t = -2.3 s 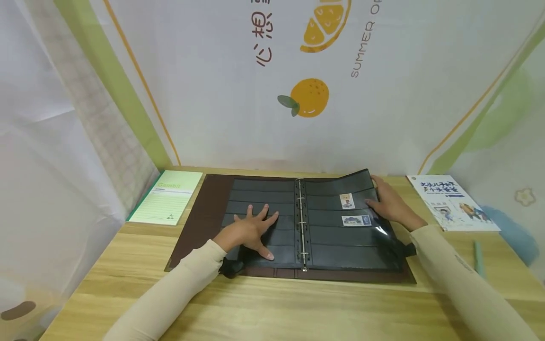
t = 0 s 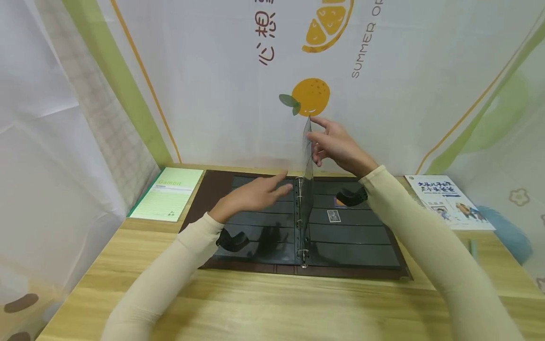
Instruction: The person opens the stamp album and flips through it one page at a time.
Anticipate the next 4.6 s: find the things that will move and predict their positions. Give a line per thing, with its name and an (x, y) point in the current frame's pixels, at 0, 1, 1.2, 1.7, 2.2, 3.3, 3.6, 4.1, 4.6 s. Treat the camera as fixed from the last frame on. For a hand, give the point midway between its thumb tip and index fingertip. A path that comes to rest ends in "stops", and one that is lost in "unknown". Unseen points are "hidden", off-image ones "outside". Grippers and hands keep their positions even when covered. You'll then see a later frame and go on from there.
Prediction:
black album page with two white stamps: (308, 188) (286, 193) (280, 193) (269, 199) (263, 204) (260, 218) stops
left hand: (291, 181) (282, 156) (272, 157) (251, 165) (235, 178) (226, 212) (226, 213) (262, 221) unknown
right hand: (307, 125) (291, 128) (310, 140) (349, 167) (360, 177) (366, 200) (364, 202) (364, 198) (366, 193)

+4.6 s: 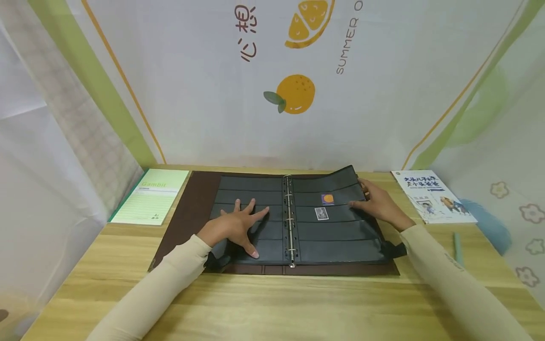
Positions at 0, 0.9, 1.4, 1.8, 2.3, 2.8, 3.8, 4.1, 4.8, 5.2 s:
black album page with orange stamp: (336, 216) (339, 206) (334, 196) (327, 189) (311, 181) (289, 183) (275, 190) (270, 193) (255, 195) (246, 206)
right hand: (353, 190) (360, 167) (354, 148) (341, 136) (311, 127) (280, 127) (264, 133) (256, 133) (308, 152) (339, 185)

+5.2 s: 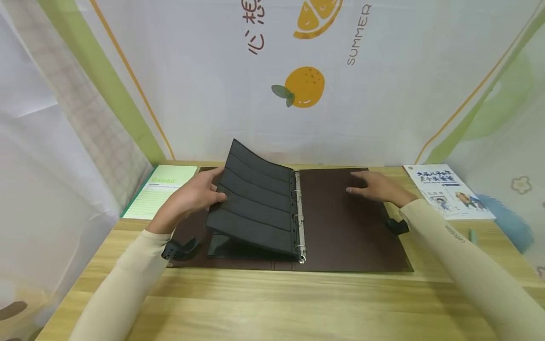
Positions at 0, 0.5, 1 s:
black album page with orange stamp: (255, 203) (255, 211) (256, 214)
left hand: (223, 180) (223, 195) (222, 208)
right hand: (349, 181) (353, 195) (352, 195)

